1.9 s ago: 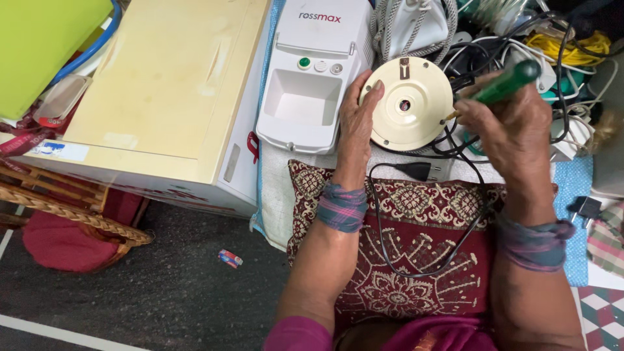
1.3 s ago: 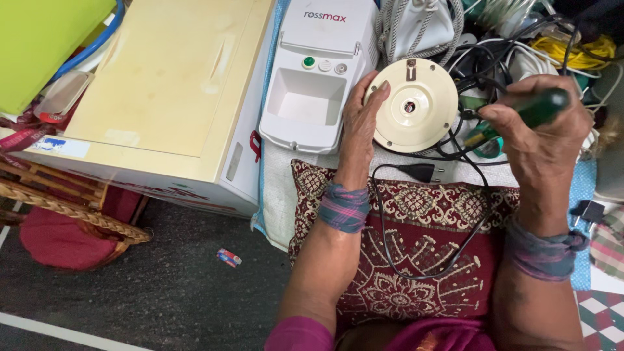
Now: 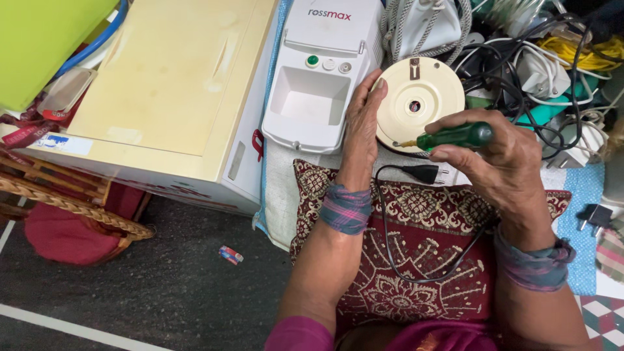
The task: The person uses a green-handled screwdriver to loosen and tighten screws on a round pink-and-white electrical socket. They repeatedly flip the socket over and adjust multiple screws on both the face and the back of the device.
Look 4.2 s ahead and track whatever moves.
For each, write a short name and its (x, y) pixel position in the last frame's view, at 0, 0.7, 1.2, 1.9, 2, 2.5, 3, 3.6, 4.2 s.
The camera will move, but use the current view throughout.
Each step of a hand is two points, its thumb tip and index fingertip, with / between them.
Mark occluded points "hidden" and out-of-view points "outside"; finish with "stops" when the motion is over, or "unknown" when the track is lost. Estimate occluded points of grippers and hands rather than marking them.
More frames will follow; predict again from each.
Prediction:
green-handled screwdriver: (449, 137) (445, 129) (452, 127) (446, 139) (442, 129) (437, 128) (442, 119) (455, 123) (450, 124)
left hand: (383, 83)/(381, 71) (382, 82)/(381, 71) (367, 81)/(380, 72) (368, 82)/(380, 73) (368, 83)/(381, 74) stops
right hand: (434, 146)/(446, 120) (445, 134)/(441, 112) (440, 131)/(449, 98) (432, 152)/(429, 120) (443, 145)/(438, 124) (434, 143)/(431, 117) (438, 129)/(450, 104) (450, 128)/(459, 111) (429, 123)/(453, 109)

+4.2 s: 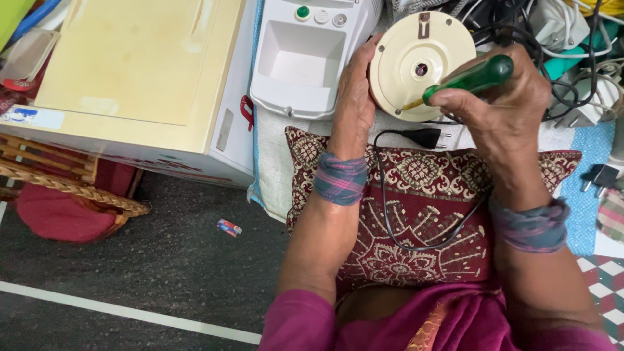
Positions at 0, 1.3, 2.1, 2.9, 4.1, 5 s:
green-handled screwdriver: (460, 83) (406, 36) (407, 38) (481, 23) (480, 29) (479, 32)
round cream and pink electrical socket: (422, 67) (422, 70) (423, 71) (424, 68) (417, 80) (416, 80)
left hand: (369, 42)/(382, 32) (371, 42)/(386, 26) (370, 42)/(386, 27) (373, 43)/(383, 28) (382, 50)/(384, 38) (382, 50)/(385, 37)
right hand: (436, 82)/(464, 64) (427, 41)/(428, 37) (415, 37)/(423, 25) (538, 30)/(508, 37) (515, 29)/(503, 35) (492, 37)/(496, 20)

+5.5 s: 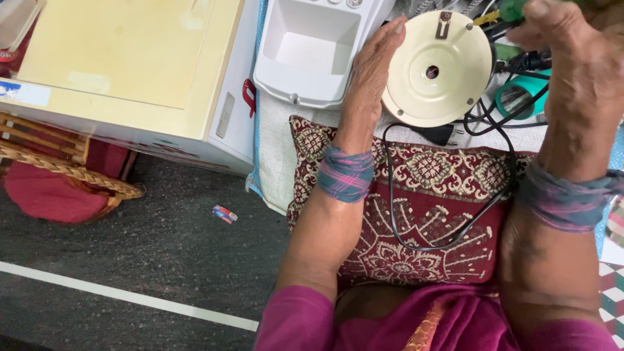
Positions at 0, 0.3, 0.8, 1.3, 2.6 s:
green-handled screwdriver: (513, 9) (558, 17) (551, 48) (543, 58) (554, 46)
round cream and pink electrical socket: (434, 69) (434, 66) (434, 54) stops
left hand: (402, 34)/(402, 20) (397, 31)/(398, 18) (387, 28)/(390, 10) stops
right hand: (544, 12)/(534, 20) (585, 30)/(560, 30) (576, 55)/(560, 53) (545, 62)/(562, 41) (581, 55)/(578, 34)

